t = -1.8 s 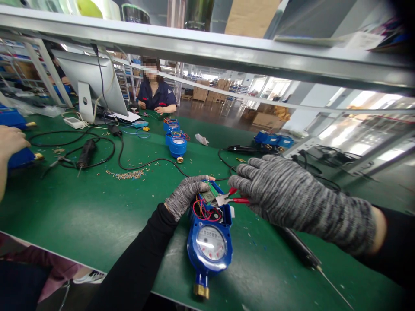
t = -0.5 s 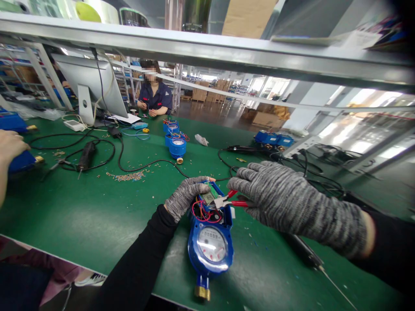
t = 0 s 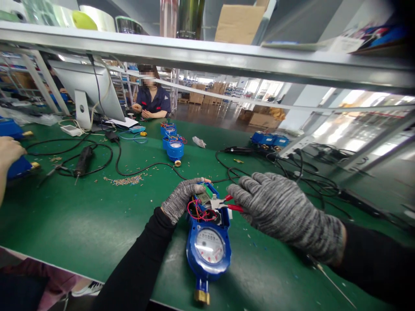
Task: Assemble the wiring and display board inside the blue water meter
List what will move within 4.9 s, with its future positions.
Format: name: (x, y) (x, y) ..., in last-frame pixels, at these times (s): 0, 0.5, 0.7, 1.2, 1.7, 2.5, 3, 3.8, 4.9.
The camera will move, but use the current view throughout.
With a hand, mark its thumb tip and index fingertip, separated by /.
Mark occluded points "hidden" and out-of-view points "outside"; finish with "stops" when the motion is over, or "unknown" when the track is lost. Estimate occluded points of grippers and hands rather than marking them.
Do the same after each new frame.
display board in blue cover: (206, 193) (208, 192) (209, 192) (216, 190) (217, 193) (220, 193) (218, 194) (221, 193) (210, 189)
red-handled cutting pliers: (226, 204) (232, 211) (232, 213) (246, 222) (250, 229) (248, 227) (248, 227) (247, 227) (279, 224)
left hand: (206, 188)/(211, 182) (208, 187)/(210, 181) (209, 187)/(210, 182) (220, 196)/(211, 176) (215, 207)/(205, 181) (215, 208)/(212, 185) (213, 211)/(211, 189) (215, 211)/(221, 195) (207, 190)/(200, 172)
right hand: (242, 196)/(231, 191) (241, 210)/(238, 203) (237, 214)/(235, 206) (250, 224)/(249, 217) (255, 233)/(253, 224) (247, 230)/(248, 221) (248, 231)/(249, 222) (246, 232)/(247, 221) (269, 223)/(264, 221)

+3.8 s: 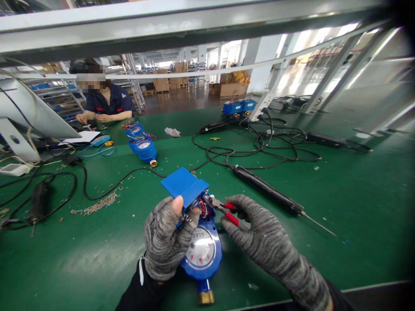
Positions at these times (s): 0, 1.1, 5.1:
display board in blue cover: (185, 190) (176, 188) hidden
red-handled cutting pliers: (226, 211) (258, 191) (251, 211)
left hand: (189, 210)/(180, 197) (171, 192)/(162, 172) unknown
right hand: (227, 217)/(226, 205) (250, 194)/(246, 193) (253, 264)/(248, 245)

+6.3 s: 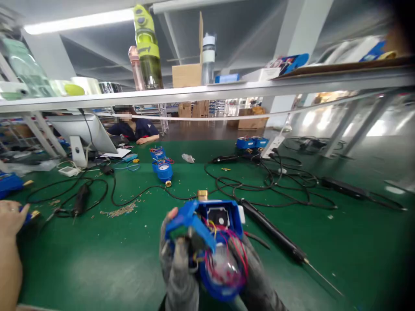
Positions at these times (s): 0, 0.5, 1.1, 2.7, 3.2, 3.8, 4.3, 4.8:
blue water meter body: (222, 251) (222, 221) (218, 188) (222, 228) (213, 256) (217, 252) stops
display board in blue cover: (189, 226) (183, 220) (183, 208) (212, 270) (182, 231) (204, 202) (199, 202) (204, 204)
left hand: (174, 247)/(168, 224) (182, 219)/(184, 214) (187, 216)/(177, 204) outside/(199, 249) (177, 244)/(175, 232) (205, 204)/(208, 197) (196, 202)/(197, 196) (210, 213)/(210, 204)
right hand: (236, 255)/(224, 233) (223, 233)/(237, 208) (226, 206)/(231, 188) (230, 214)/(226, 206) (225, 244)/(219, 236) (217, 198)/(213, 203) (213, 224)/(214, 222) (215, 218)/(215, 220)

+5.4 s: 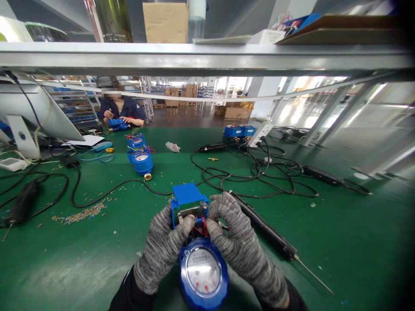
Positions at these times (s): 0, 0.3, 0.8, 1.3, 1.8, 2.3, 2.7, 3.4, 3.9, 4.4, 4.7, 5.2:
display board in blue cover: (189, 205) (184, 203) (187, 209) (179, 204) (184, 211) (186, 210) (185, 210) (187, 213) (182, 213) (186, 216) (188, 217) (178, 213)
left hand: (196, 219)/(196, 207) (190, 213)/(190, 201) (190, 215)/(192, 200) (180, 208)/(183, 195) (186, 209)/(189, 207) (188, 209)/(193, 208) (187, 209)/(191, 203) (189, 214)/(193, 206) (184, 209)/(188, 203) (180, 211)/(186, 198) (182, 234)/(179, 216) (177, 216)/(176, 207)
right hand: (210, 220)/(208, 221) (219, 219)/(215, 217) (220, 209)/(215, 207) (214, 228)/(214, 229) (208, 224)/(207, 224) (209, 217)/(209, 219) (207, 222)/(209, 226) (210, 224)/(209, 225) (202, 221)/(202, 225) (200, 216)/(196, 218) (201, 218)/(200, 220) (212, 218)/(212, 215)

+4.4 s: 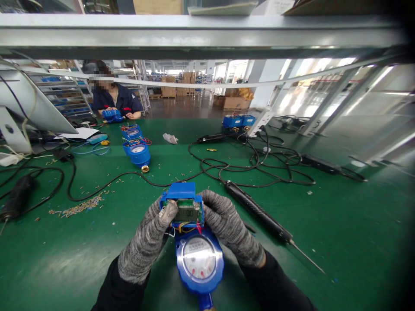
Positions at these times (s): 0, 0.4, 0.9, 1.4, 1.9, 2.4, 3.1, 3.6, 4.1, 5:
display board in blue cover: (183, 206) (185, 207) (174, 203) (175, 200) (182, 203) (182, 204) (186, 207) (175, 206) (177, 206) (182, 208)
left hand: (176, 201)/(183, 188) (179, 224)/(175, 206) (172, 206)/(172, 197) (171, 202)/(165, 194) (183, 200)/(181, 192) (182, 198)/(181, 191) (178, 201)/(181, 192) (177, 219)/(169, 204) (179, 198)/(178, 194) (178, 222)/(175, 205)
right hand: (197, 205)/(193, 207) (198, 208)/(197, 209) (210, 207)/(209, 204) (202, 217)/(202, 217) (206, 210)/(208, 213) (207, 209)/(207, 209) (207, 213)/(205, 214) (208, 208)/(206, 201) (205, 214)/(206, 214) (199, 209)/(201, 211)

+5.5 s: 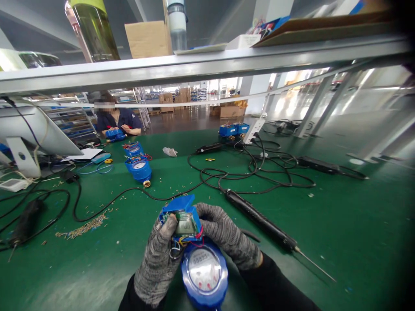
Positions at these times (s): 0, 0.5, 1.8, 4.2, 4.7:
display board in blue cover: (180, 219) (174, 215) (186, 221) (195, 257) (198, 263)
left hand: (180, 237)/(172, 218) (172, 223)/(166, 211) (187, 231)/(177, 222) unknown
right hand: (192, 224)/(190, 222) (208, 229)/(207, 223) (201, 229)/(196, 222) (214, 267)/(202, 246) unknown

